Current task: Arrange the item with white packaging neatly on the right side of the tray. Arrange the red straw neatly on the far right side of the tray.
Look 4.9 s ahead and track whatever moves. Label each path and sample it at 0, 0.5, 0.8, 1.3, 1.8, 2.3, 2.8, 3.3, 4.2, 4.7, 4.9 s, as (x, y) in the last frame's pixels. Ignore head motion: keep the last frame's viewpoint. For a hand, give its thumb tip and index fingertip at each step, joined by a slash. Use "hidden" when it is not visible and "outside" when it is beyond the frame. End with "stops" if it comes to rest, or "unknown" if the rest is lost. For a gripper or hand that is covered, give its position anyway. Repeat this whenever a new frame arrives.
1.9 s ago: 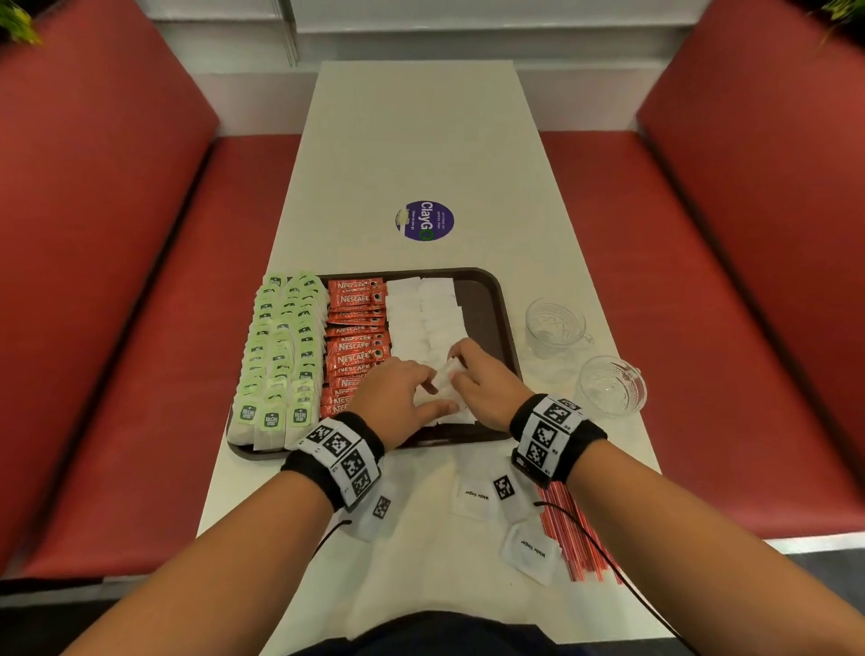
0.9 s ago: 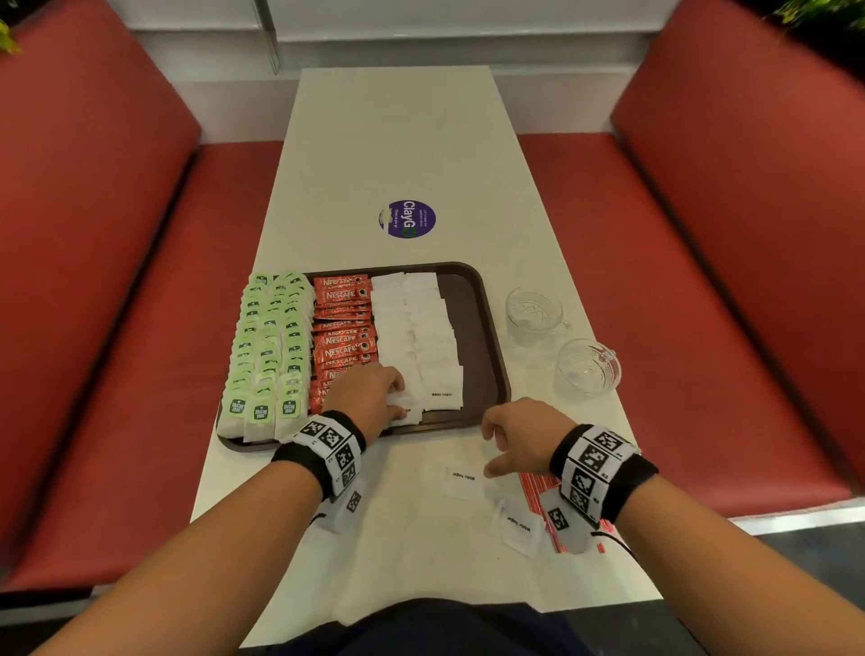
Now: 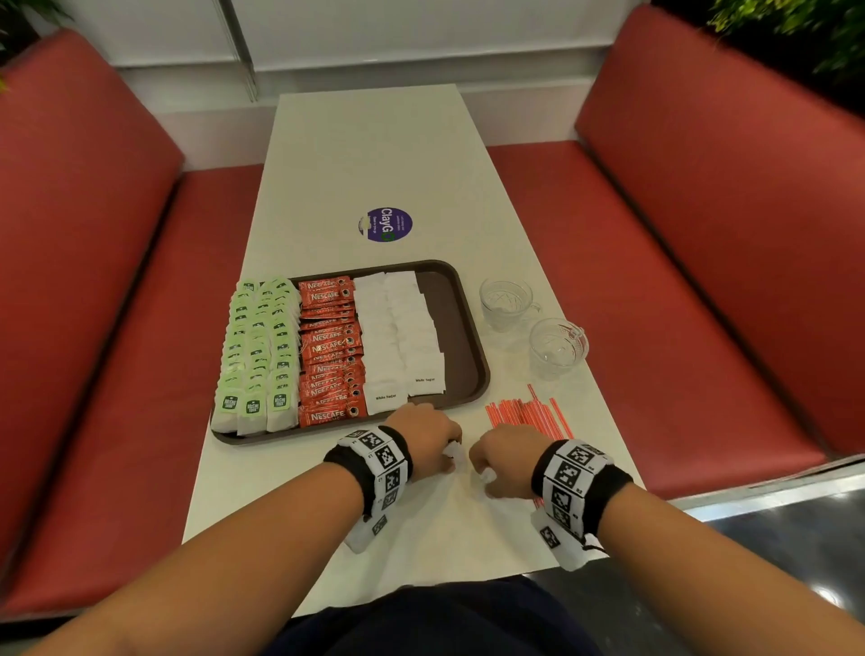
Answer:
white sugar packet: (454, 454) (427, 386) (422, 374) (426, 392) (407, 393) (386, 395) stops
white sugar packet: (481, 473) (444, 396) (440, 379) (457, 372) (451, 348) (420, 342) (429, 384) (438, 384) (423, 388) stops
bunch of red straws: (543, 418) (543, 418) (543, 418) (543, 418) (543, 418) (543, 418) (543, 418) (543, 418) (567, 437) (497, 443) (471, 439)
bunch of red straws: (511, 417) (511, 417) (511, 417) (511, 417) (511, 417) (511, 417) (511, 417) (511, 417) (533, 472) (485, 484) (471, 479)
left hand: (457, 459)/(453, 441) (435, 393)/(428, 387) (424, 378)/(425, 374) (432, 389)/(430, 376) (431, 377)/(428, 365) (418, 346)/(417, 347) (430, 378)/(426, 362) (448, 373)/(447, 367) (543, 443)/(546, 424) (482, 451)/(477, 433) (463, 446)/(453, 435)
right hand: (487, 483)/(480, 467) (447, 393)/(456, 401) (447, 370)/(448, 375) (461, 378)/(459, 382) (449, 357)/(450, 348) (431, 333)/(432, 341) (458, 365)/(440, 360) (487, 366)/(470, 357) (544, 463)/(564, 437) (493, 454)/(492, 444) (478, 444)/(477, 444)

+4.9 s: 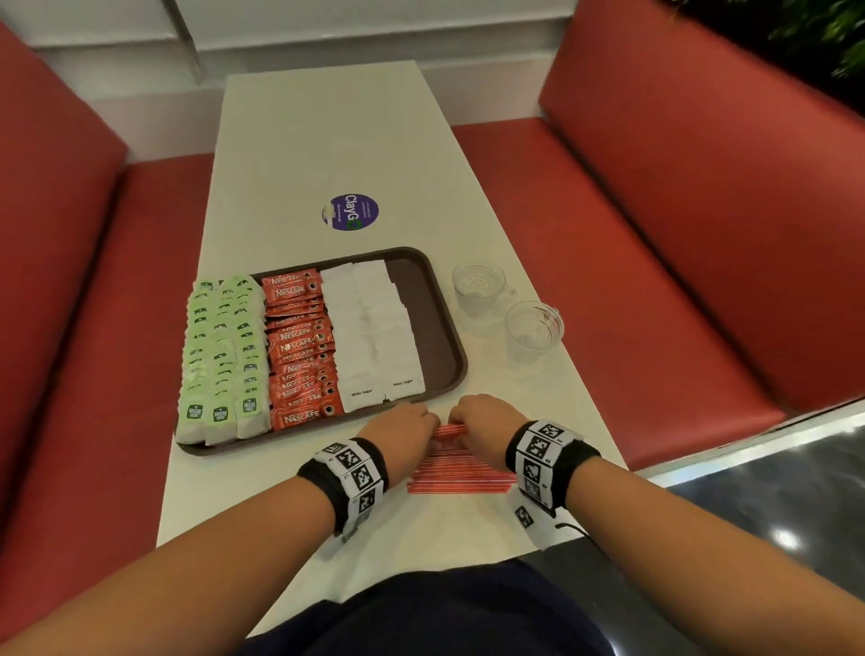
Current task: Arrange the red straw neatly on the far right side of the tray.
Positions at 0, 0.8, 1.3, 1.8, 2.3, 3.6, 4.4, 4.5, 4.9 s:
bunch of red straws: (449, 436) (427, 391) (399, 340) (379, 306) (406, 357) (408, 285) stops
left hand: (443, 437)/(433, 426) (423, 397)/(410, 393) (417, 355)/(399, 326) (339, 241)/(379, 271) (427, 364)/(407, 359) (428, 309)/(403, 296) (443, 428)/(416, 420) (446, 477)/(420, 442) (449, 468)/(437, 445)
right hand: (459, 433)/(457, 433) (425, 397)/(426, 394) (408, 310)/(431, 341) (397, 282)/(408, 315) (407, 317)/(430, 340) (449, 359)/(452, 359) (464, 452)/(458, 395) (476, 484)/(457, 412) (458, 462)/(464, 447)

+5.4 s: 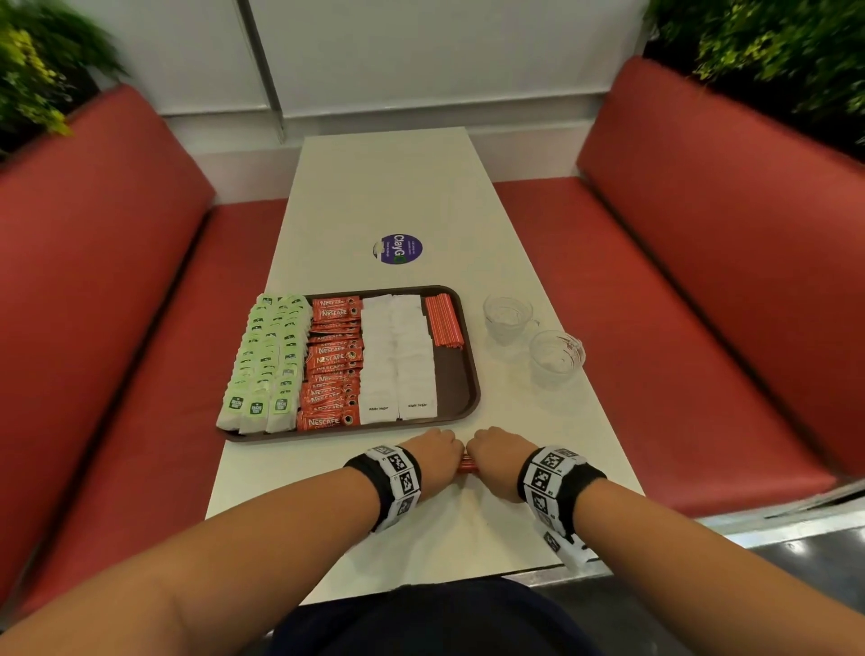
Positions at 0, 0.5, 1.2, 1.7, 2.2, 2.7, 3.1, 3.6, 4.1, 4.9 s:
bunch of red straws: (468, 461) (464, 462) (441, 388) (444, 363) (442, 339) (416, 335) (419, 338) (423, 356) (436, 370) (458, 381)
left hand: (452, 461)/(448, 452) (444, 457)/(444, 454) (432, 394)/(418, 390) (464, 379)/(438, 342) (446, 333)/(428, 316) (409, 299)/(409, 327) (415, 306)/(396, 335) (439, 376)/(411, 373) (442, 376)/(420, 386) (466, 364)/(451, 369)
right hand: (477, 467)/(477, 463) (483, 466)/(475, 458) (449, 381)/(462, 378) (436, 330)/(453, 363) (438, 312)/(456, 343) (423, 299)/(437, 333) (421, 301)/(425, 326) (427, 327)/(448, 352) (431, 342)/(446, 366) (475, 376)/(480, 371)

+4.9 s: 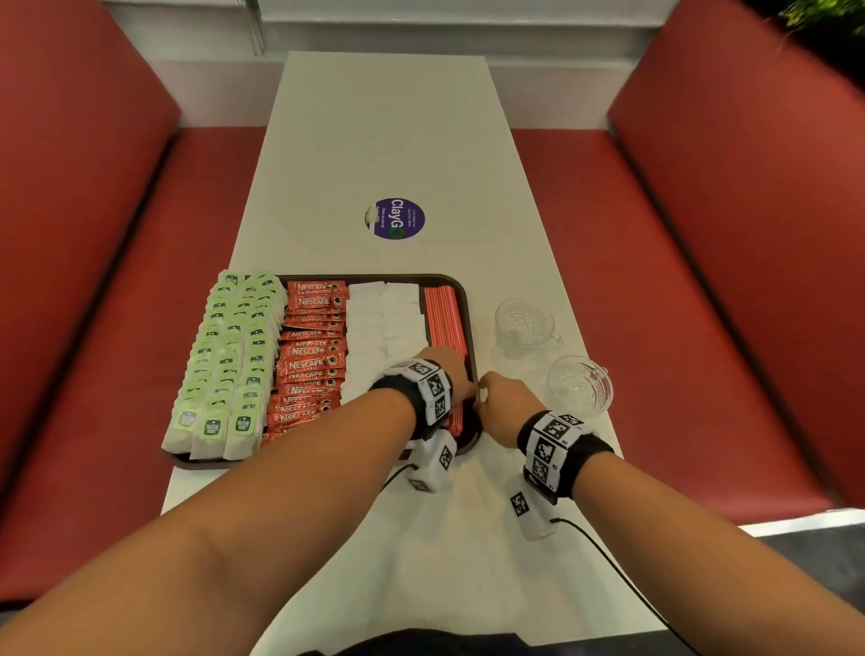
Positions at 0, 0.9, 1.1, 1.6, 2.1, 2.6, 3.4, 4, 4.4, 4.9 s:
bunch of red straws: (457, 403) (458, 397) (456, 396) (448, 304) stops
brown tray of sachets: (328, 367) (328, 367) (328, 367) (331, 368) (338, 366) (343, 305) (349, 282) (338, 284) stops
clear glass cup: (524, 327) (524, 327) (524, 327) (524, 327) (524, 327) (524, 327) (527, 326) (530, 325) (506, 278) (487, 233)
clear glass cup: (578, 387) (578, 387) (578, 387) (578, 387) (578, 387) (578, 387) (578, 387) (578, 388) (542, 332) (494, 280)
left hand: (468, 385)/(450, 386) (459, 421)/(444, 397) (451, 417)/(442, 390) (308, 425)/(266, 337) (246, 467)/(186, 385) (274, 389)/(207, 326) (313, 339)/(246, 276) (527, 357)/(532, 291) (509, 298)/(500, 247) (491, 250)/(474, 206)
right hand: (477, 400)/(483, 390) (464, 415)/(462, 364) (463, 415)/(464, 362) (420, 456)/(456, 360) (418, 454)/(457, 372) (417, 379)/(458, 306) (420, 338)/(446, 272) (584, 425)/(585, 352) (536, 357)/(553, 303) (487, 297)/(506, 255)

